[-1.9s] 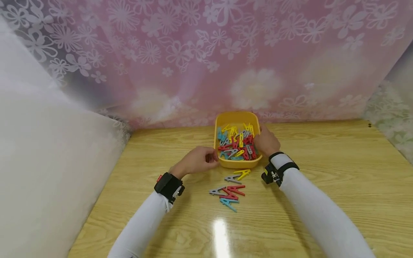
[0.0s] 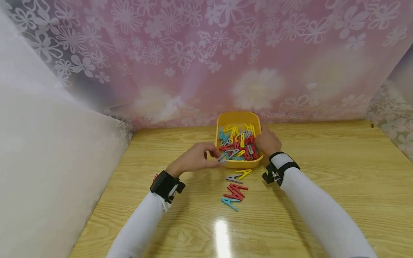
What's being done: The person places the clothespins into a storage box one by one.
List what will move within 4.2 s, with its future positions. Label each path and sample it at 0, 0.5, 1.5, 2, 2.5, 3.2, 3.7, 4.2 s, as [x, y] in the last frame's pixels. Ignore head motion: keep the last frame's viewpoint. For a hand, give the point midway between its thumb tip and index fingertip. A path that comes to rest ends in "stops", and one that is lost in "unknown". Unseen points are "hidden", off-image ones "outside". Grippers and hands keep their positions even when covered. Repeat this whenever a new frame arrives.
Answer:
blue clothespin: [230, 203] [230, 203] [230, 203] [234, 201] [232, 176] hidden hidden hidden
left hand: [225, 162] [233, 125] [234, 204] [241, 203] [239, 180] [234, 130] [223, 173] [230, 192]

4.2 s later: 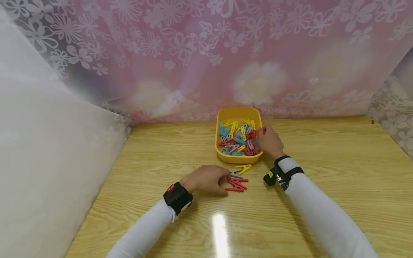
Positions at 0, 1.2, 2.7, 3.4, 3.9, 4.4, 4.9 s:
red clothespin: [235, 188] [230, 131] hidden hidden hidden hidden hidden
red clothespin: [239, 182] [239, 182] [244, 184] [242, 159] [235, 125] [237, 130] [237, 130]
left hand: [230, 188] [228, 132] [247, 188] [249, 167] [243, 128] [234, 131] [235, 151]

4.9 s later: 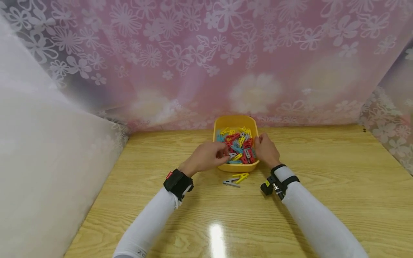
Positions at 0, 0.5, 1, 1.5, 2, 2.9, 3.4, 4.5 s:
gray clothespin: [231, 183] [231, 183] [234, 180] [232, 163] [233, 144] hidden hidden hidden
yellow clothespin: [241, 177] [241, 177] [241, 177] [241, 177] [241, 177] [241, 177] [241, 177] [232, 140]
left hand: [232, 159] [238, 183] [239, 184] [239, 170] [233, 134] [233, 179] [236, 186] [231, 145]

